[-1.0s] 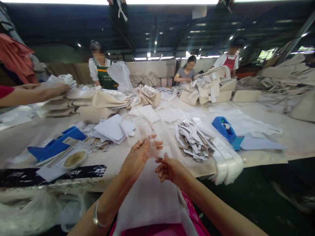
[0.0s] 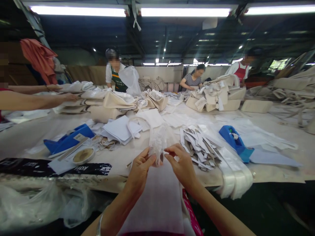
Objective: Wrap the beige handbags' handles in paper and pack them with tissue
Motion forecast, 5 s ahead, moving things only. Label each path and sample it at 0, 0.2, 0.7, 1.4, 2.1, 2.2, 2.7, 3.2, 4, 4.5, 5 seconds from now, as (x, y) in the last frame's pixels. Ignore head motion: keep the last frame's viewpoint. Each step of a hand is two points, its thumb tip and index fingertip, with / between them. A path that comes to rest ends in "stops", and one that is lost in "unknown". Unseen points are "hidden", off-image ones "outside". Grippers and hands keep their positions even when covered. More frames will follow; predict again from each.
beige strap in plastic sleeve: (158, 147) (161, 146) (157, 145) (155, 145) (158, 153) (159, 155) (161, 162) (162, 163) (162, 168) (163, 169) (161, 166)
left hand: (159, 155)/(160, 150) (163, 157)/(163, 152) (159, 151)/(164, 147) (158, 154)/(164, 152) (162, 159)/(167, 159) (161, 158)/(167, 160) (165, 164)/(167, 167) (165, 161)/(167, 164) (164, 154)/(167, 161) (162, 156)/(162, 160) (167, 172)/(166, 169)
right hand: (166, 155)/(163, 157) (162, 156)/(165, 163) (158, 164)/(158, 167) (158, 166)/(153, 164) (160, 175)/(158, 177) (160, 177)/(158, 182) (158, 189)/(157, 185) (158, 184)/(159, 180) (159, 182)/(158, 176) (166, 177)/(160, 181) (176, 170)/(172, 163)

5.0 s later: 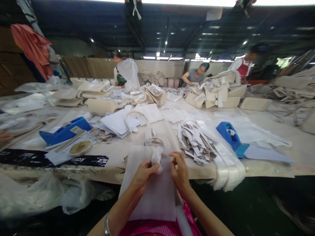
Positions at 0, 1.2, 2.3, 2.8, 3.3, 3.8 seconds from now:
beige strap in plastic sleeve: (157, 159) (158, 162) (162, 172) (161, 172) (161, 175) (160, 177)
left hand: (162, 164)/(162, 161) (161, 169)/(161, 169) (159, 174)/(163, 173) (164, 181)/(166, 173) (165, 178)/(167, 173) (162, 175)/(165, 180)
right hand: (171, 162)/(168, 156) (182, 200)/(169, 194) (163, 183)/(164, 180) (162, 180)/(164, 179) (167, 189)/(166, 177) (186, 132)/(184, 131)

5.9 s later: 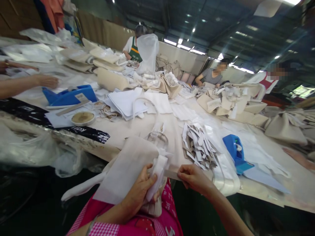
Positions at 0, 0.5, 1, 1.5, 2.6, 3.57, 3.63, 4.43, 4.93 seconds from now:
beige strap in plastic sleeve: (157, 176) (156, 176) (157, 176) (156, 177) (154, 181) (150, 182) (150, 182) hidden hidden
white paper strip: (171, 173) (163, 167) (161, 165) (159, 166) (153, 171) (150, 175) (151, 175) hidden hidden
left hand: (157, 173)/(156, 168) (157, 173)/(155, 176) (157, 173)/(158, 189) (156, 172)/(157, 187) (156, 173)/(156, 188) (154, 175)/(155, 177) (154, 177)/(155, 175) unknown
right hand: (177, 174)/(180, 179) (158, 174)/(160, 177) (159, 178)/(160, 176) (162, 174)/(157, 181) (152, 167)/(152, 173) (150, 177)/(146, 178) (153, 179)/(146, 178) (255, 146)/(253, 148) (260, 158)/(261, 158)

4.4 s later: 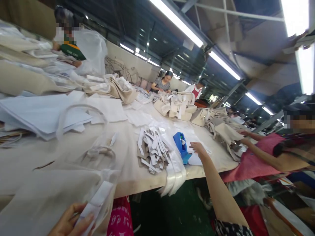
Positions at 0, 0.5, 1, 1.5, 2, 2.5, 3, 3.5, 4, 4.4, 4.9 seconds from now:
beige handbag covered in white tissue: (52, 203) (52, 203) (52, 203) (52, 203) (52, 203) (52, 203) (52, 203) (52, 203) (52, 203) (50, 230) outside
beige strap in plastic sleeve: hidden hidden (95, 212) (96, 207) (100, 206) (98, 211) (92, 212) (92, 212) (94, 210) stops
white paper strip: hidden hidden (102, 198) (99, 197) (104, 197) (103, 198) (98, 198) (98, 197) (98, 195) (99, 191) (99, 191)
right hand: (190, 139)/(190, 141) (194, 147)/(195, 146) (184, 159)/(187, 166) (87, 213)/(91, 226) (101, 224)/(95, 227) (109, 216)/(108, 208) (108, 203)/(102, 211) (96, 211)/(98, 216) (90, 216)/(85, 203) (104, 205)/(108, 194) (106, 201)/(101, 196)

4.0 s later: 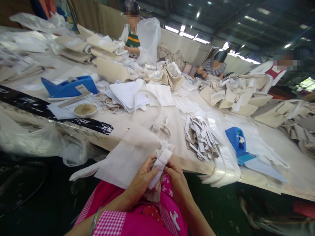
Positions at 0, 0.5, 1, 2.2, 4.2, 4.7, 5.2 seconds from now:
beige handbag covered in white tissue: (130, 159) (139, 165) (134, 163) (153, 163) stops
beige strap in plastic sleeve: (160, 165) (171, 158) stops
beige strap in plastic sleeve: (149, 92) (149, 92) (149, 92) (150, 90) (104, 52) (117, 96) (125, 87)
left hand: (162, 166)/(161, 159) (135, 155)/(136, 147) unknown
right hand: (162, 167)/(157, 158) (168, 165)/(167, 159) (169, 163)/(164, 158) (163, 114)/(159, 115) (139, 71)/(148, 80) (149, 72)/(145, 74) unknown

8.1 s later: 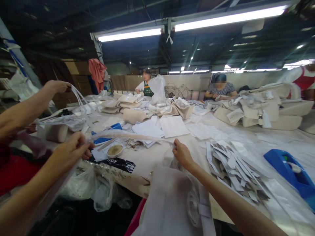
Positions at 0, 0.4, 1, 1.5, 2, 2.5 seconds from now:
beige strap in plastic sleeve: (128, 134) (135, 137) (146, 149) (159, 158) (157, 153) (170, 157)
left hand: (92, 148)/(84, 146) (115, 159)/(114, 155) (134, 171)/(136, 166) (150, 195)/(153, 199) (161, 152)/(163, 147) (173, 162)/(177, 157)
right hand: (176, 149)/(173, 146) (176, 149)/(174, 142) (153, 142)/(152, 144) (161, 143)/(163, 146) (172, 185)/(165, 200) (177, 168)/(175, 165)

